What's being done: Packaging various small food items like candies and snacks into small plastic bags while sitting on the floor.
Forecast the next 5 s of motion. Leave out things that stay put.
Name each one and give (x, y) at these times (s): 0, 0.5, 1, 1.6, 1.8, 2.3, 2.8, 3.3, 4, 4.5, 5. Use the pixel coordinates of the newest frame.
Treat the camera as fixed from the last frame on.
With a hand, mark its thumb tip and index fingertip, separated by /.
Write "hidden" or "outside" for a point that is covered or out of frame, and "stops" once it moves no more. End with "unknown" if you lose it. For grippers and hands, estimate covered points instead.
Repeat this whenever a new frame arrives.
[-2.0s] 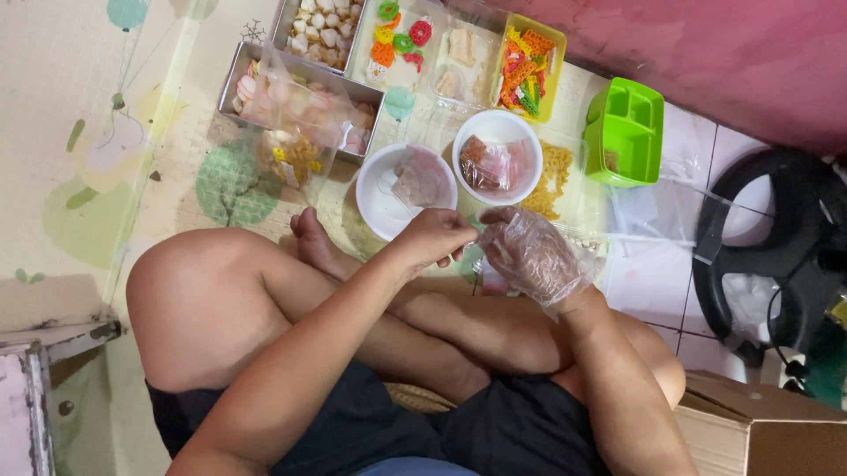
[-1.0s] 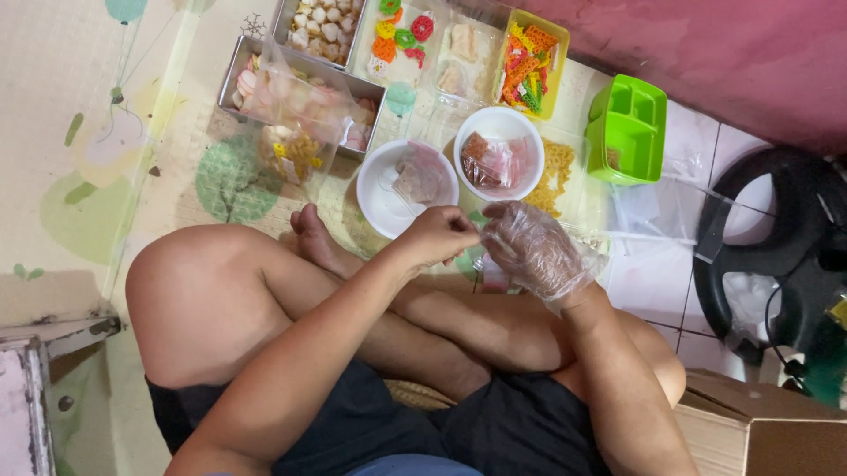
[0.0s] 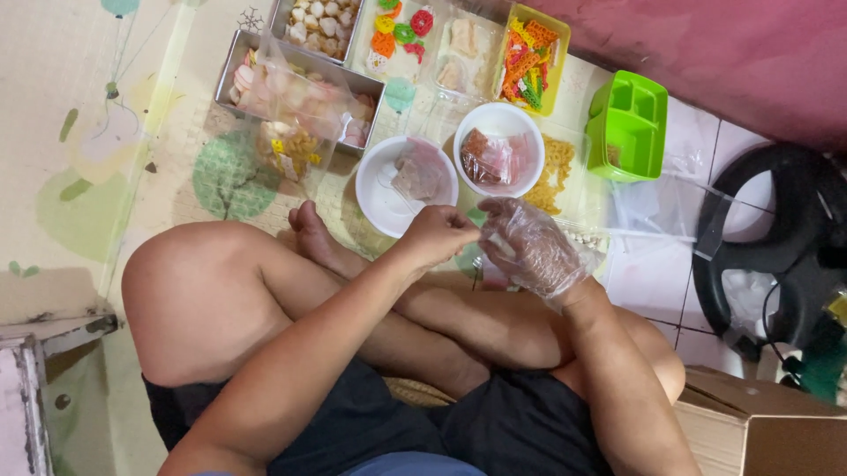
small clear plastic bag: (476, 247) (480, 244) (485, 236) (487, 239) (488, 236) (487, 238) (485, 242) (485, 241) (496, 241) (500, 243) (522, 246)
left hand: (481, 232)/(469, 236) (480, 229)/(471, 229) (494, 185)/(500, 212) (500, 198)/(500, 221) (495, 199)/(496, 220) (493, 199)/(491, 219) (497, 206)/(492, 225) (499, 204)/(494, 224) (506, 221)/(502, 224) (500, 224)/(500, 212) (522, 251)/(520, 221)
right hand: (483, 243)/(483, 224) (488, 251)/(480, 241) (489, 237)/(495, 227) (481, 236)/(498, 226) (499, 239)/(497, 222) (494, 236)/(499, 220) (492, 241)/(505, 228) (494, 244)/(494, 240) (494, 255)/(486, 221) (504, 236)/(503, 229) (529, 266)/(516, 235)

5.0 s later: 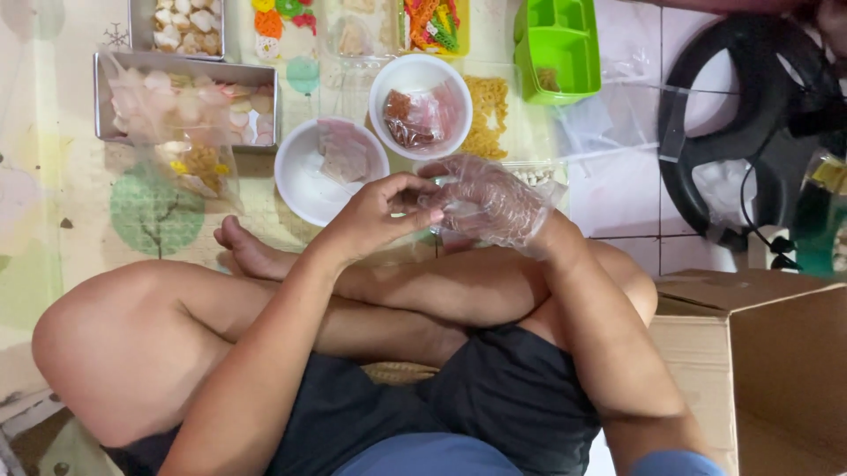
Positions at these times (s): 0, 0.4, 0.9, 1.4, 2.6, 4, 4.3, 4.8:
small clear plastic bag: (437, 212) (443, 215) (442, 217) (445, 214) (455, 210) (479, 215) stops
left hand: (437, 217)/(434, 184) (447, 217)/(438, 181) (449, 231)/(439, 181) (451, 229)/(438, 179) (470, 224)/(455, 182) (483, 231)/(482, 194) stops
right hand: (446, 231)/(426, 203) (524, 162)/(527, 160) (478, 207)/(497, 200) (473, 213)/(484, 188) (491, 206)/(490, 203) (484, 210)/(489, 199) (488, 211)/(493, 202) (493, 207)/(496, 199)

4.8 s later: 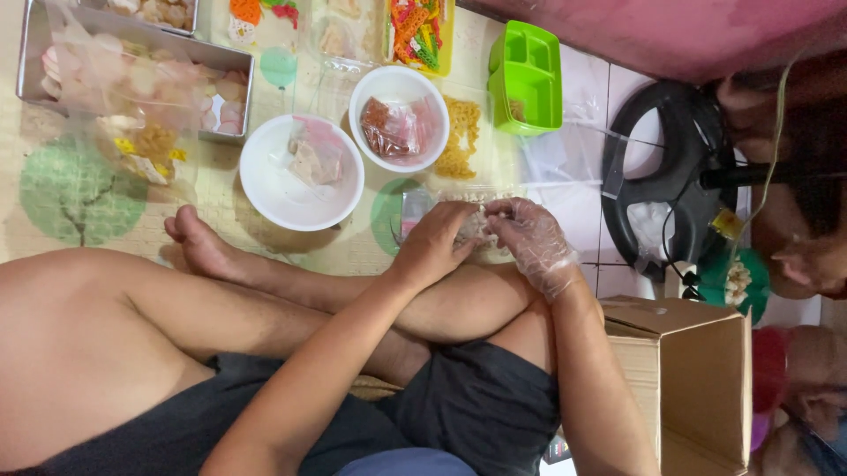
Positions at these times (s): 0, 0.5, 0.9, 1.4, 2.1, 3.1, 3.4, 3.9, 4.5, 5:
left hand: (473, 245)/(478, 208) (473, 244)/(475, 207) (469, 242)/(473, 206) (471, 242)/(473, 207) (477, 232)/(473, 189) (472, 238)/(474, 201) (470, 236)/(471, 200) (470, 237)/(473, 203) (470, 236)/(475, 196) (469, 234)/(474, 194)
right hand: (488, 220)/(487, 212) (488, 219)/(483, 211) (478, 221)/(480, 210) (478, 221)/(481, 212) (476, 235)/(475, 200) (471, 255)/(470, 211) (483, 232)/(487, 217) (481, 223)/(488, 216) (480, 227)/(483, 216) (481, 225)/(481, 215)

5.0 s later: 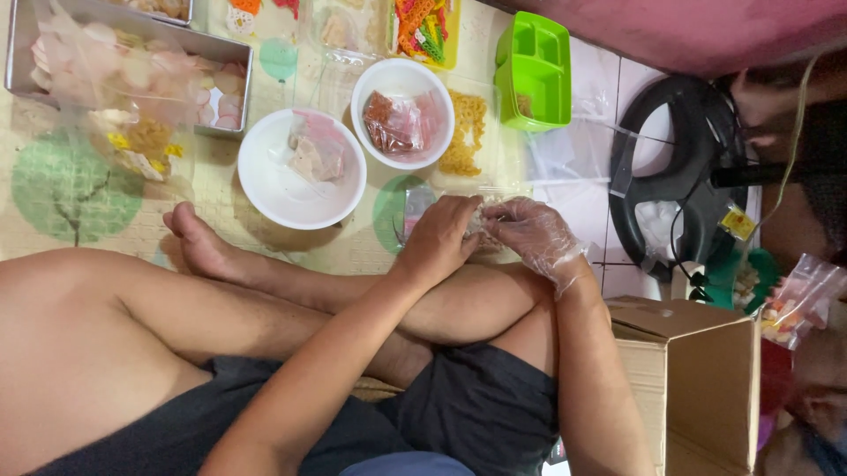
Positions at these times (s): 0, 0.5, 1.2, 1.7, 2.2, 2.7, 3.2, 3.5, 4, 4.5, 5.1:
small clear plastic bag: (476, 222) (478, 222) (479, 223) (478, 223) (481, 221) (483, 220) (479, 220) (464, 205) (463, 205) (470, 218) (471, 216)
left hand: (474, 238)/(481, 198) (476, 239)/(479, 199) (476, 237)/(480, 201) (476, 240)/(480, 200) (477, 237)/(482, 198) (479, 243)/(486, 195) (476, 231)/(483, 199) (473, 212)/(472, 181) (476, 217)/(471, 182) (475, 231)/(479, 194) (468, 230)/(470, 196)
right hand: (487, 229)/(487, 219) (486, 229)/(486, 218) (481, 222)/(490, 215) (481, 217)/(490, 213) (483, 220)/(493, 209) (491, 215)/(493, 208) (491, 212)/(490, 208) (486, 224)/(494, 214) (478, 238)/(487, 223) (475, 240)/(486, 225) (491, 221)/(502, 211)

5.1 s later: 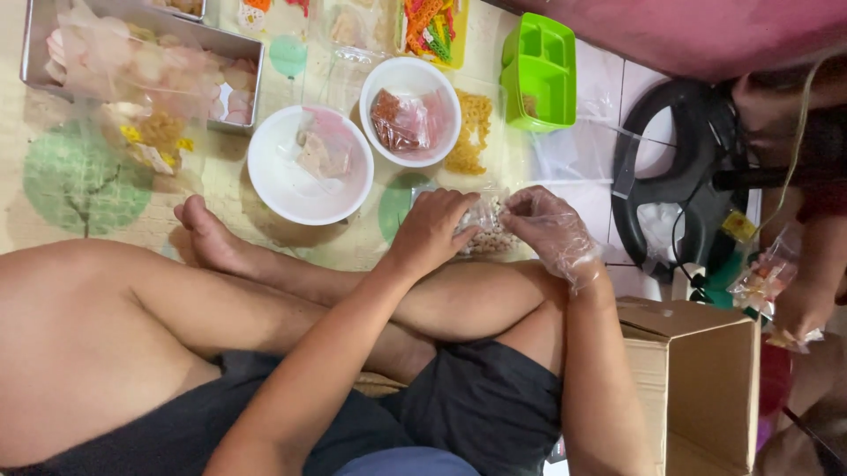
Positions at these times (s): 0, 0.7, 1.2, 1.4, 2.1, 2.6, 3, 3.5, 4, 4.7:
left hand: (473, 229)/(476, 195) (472, 232)/(478, 200) (475, 234)/(479, 202) (474, 234)/(479, 202) (477, 233)/(481, 203) (478, 234)/(483, 205) (478, 232)/(483, 202) (483, 238)/(489, 205) (491, 244)/(491, 206) (488, 236)/(489, 207)

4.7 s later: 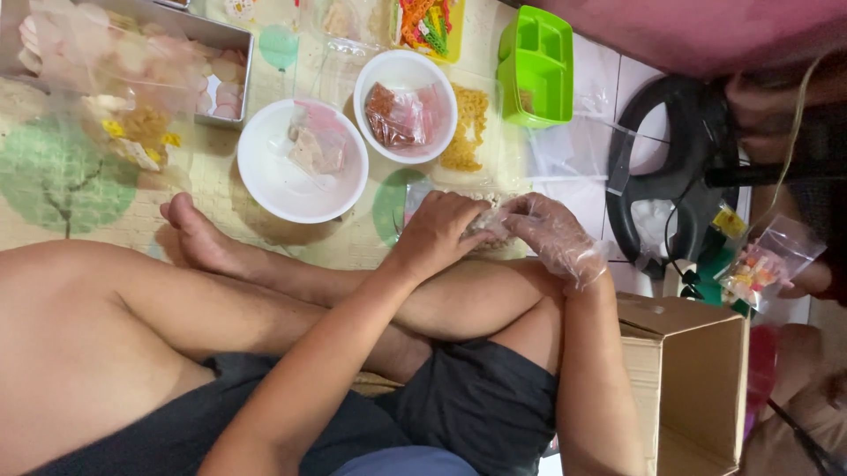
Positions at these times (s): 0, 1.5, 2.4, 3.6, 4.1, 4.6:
left hand: (487, 237)/(489, 207) (477, 232)/(483, 199) (483, 233)/(489, 198) (498, 240)/(492, 207) (488, 240)/(472, 210) (510, 245)/(505, 189)
right hand: (504, 223)/(506, 217) (520, 216)/(510, 202) (516, 216)/(511, 213) (527, 223)/(517, 208) (530, 226)/(530, 216) (516, 232)/(520, 217)

